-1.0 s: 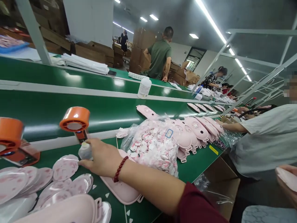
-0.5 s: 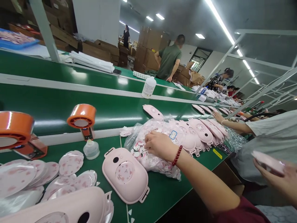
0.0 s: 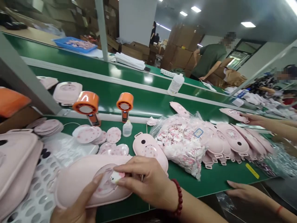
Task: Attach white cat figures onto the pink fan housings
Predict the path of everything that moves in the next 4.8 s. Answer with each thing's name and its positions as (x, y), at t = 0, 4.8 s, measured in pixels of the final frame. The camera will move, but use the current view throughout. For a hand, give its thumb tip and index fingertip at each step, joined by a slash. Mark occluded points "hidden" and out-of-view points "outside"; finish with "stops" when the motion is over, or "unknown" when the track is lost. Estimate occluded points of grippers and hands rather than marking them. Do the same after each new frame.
pink fan housing: (94, 180) outside
white cat figure: (116, 177) outside
right hand: (116, 184)/(113, 172) (102, 195)/(108, 165)

